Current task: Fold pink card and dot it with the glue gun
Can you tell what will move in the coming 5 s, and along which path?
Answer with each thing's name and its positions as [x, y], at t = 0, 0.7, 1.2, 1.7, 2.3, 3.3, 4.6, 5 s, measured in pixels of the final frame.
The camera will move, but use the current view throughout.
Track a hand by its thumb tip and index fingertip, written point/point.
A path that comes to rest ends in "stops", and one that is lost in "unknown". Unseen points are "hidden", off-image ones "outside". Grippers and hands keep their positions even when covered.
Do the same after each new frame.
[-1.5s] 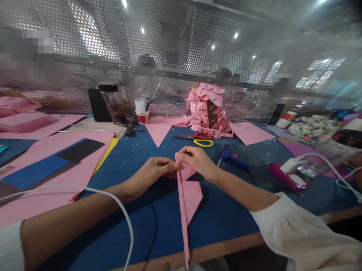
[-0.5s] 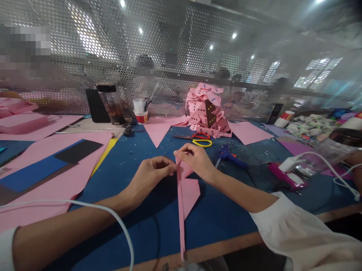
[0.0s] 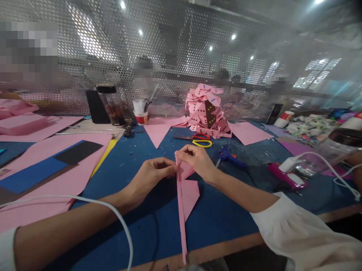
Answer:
folded pink paper glasses: [184, 187] [185, 187] [184, 189] [181, 189] [180, 189] [179, 190] [179, 181] [179, 179]
right hand: [175, 153]/[179, 158] [174, 154]/[177, 160] [175, 153]/[179, 162] [176, 151]/[183, 162] [178, 148]/[189, 159] [173, 159]/[177, 164] [176, 153]/[184, 160] [176, 153]/[185, 159]

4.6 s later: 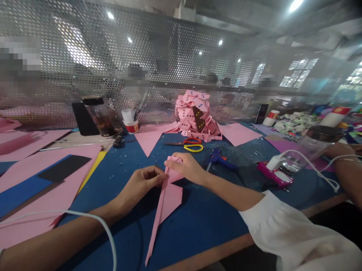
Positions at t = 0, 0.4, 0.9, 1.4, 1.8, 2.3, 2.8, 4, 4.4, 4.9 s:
folded pink paper glasses: [169, 190] [169, 188] [168, 188] [169, 187] [168, 189] [168, 190] [168, 190] [168, 190] [165, 181] [157, 168]
left hand: [170, 174]/[165, 182] [170, 174]/[165, 181] [171, 175]/[165, 182] [170, 176]/[166, 179] [167, 174]/[165, 183] [168, 176]/[165, 183] [168, 176]/[165, 183] [169, 176]/[166, 183] [164, 169]/[161, 177] [155, 161]/[153, 168]
right hand: [164, 161]/[174, 167] [164, 161]/[175, 166] [165, 161]/[176, 166] [166, 159]/[176, 165] [166, 159]/[175, 167] [168, 155]/[179, 165] [167, 158]/[174, 167] [170, 154]/[184, 163] [177, 146]/[178, 151] [165, 193]/[154, 190]

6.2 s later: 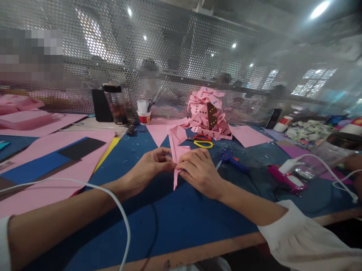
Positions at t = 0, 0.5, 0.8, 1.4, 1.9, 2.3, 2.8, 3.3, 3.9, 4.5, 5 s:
folded pink paper glasses: [178, 149] [178, 147] [180, 144] [173, 144] [170, 142] [172, 143] [172, 144] stops
left hand: [178, 165]/[175, 155] [179, 168]/[176, 158] [180, 167]/[179, 159] [177, 159]/[173, 160] [177, 158]/[172, 159] [178, 161]/[175, 161] [178, 162]/[176, 162] [177, 161]/[176, 162] [176, 159]/[174, 163] [176, 159]/[173, 163] [177, 162]/[175, 166]
right hand: [179, 170]/[178, 169] [177, 169]/[179, 168] [179, 166]/[181, 164] [180, 165]/[181, 157] [176, 163]/[184, 158] [174, 167]/[173, 160] [173, 168]/[173, 163] [173, 168]/[176, 167] [174, 164]/[178, 168] [174, 167]/[174, 169] [173, 168]/[175, 172]

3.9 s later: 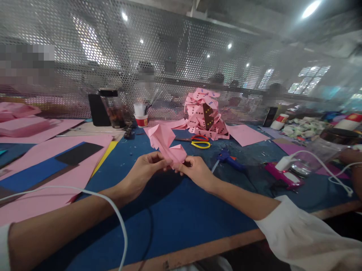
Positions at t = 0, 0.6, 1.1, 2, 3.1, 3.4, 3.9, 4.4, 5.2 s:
right hand: [171, 165]/[175, 170] [171, 168]/[171, 171] [171, 170]/[172, 174] [171, 167]/[172, 175] [174, 162]/[170, 174] [171, 169]/[173, 178] stops

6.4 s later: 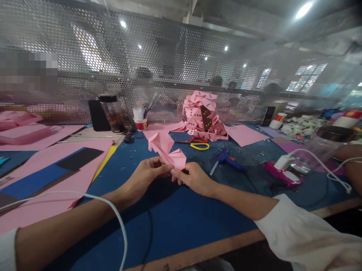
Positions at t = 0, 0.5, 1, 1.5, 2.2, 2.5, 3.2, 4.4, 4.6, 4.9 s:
folded pink paper glasses: [166, 151] [167, 152] [168, 153] [168, 153] [168, 154] [168, 154] [166, 153] [180, 163] [180, 162] [182, 164]
left hand: [174, 166]/[173, 169] [175, 167]/[174, 169] [174, 166]/[174, 171] [174, 165]/[172, 171] [174, 166]/[171, 172] [173, 165]/[171, 171] [173, 164]/[170, 169] [176, 174]/[171, 176] [173, 164]/[172, 169] [173, 168]/[173, 161]
right hand: [171, 171]/[173, 182] [170, 174]/[174, 183] [170, 173]/[173, 184] [170, 174]/[173, 185] [170, 174]/[174, 186] [170, 174]/[173, 187] [172, 168]/[172, 185] [184, 153]/[186, 153] [185, 150]/[187, 151] [184, 151]/[185, 150]

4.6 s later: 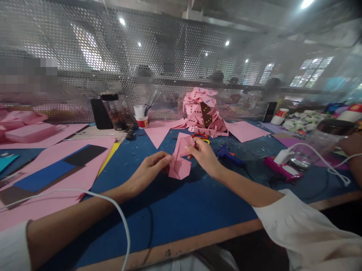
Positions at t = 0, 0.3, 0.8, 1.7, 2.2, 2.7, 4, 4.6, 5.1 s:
folded pink paper glasses: [180, 157] [182, 159] [180, 162] [178, 157] [180, 154] [178, 153] [171, 153] [169, 155] [164, 162]
left hand: [173, 158]/[173, 164] [173, 162]/[174, 157] [172, 166]/[176, 165] [167, 157]/[173, 153] [162, 151]/[165, 145] [163, 152]/[163, 146] [156, 142]/[156, 143] stops
right hand: [185, 146]/[187, 147] [184, 146]/[185, 145] [182, 151]/[182, 144] [187, 144]/[185, 137] [194, 138]/[193, 133] [195, 139]/[193, 132] [190, 144]/[186, 142] [186, 147]/[183, 144] [181, 152]/[181, 144]

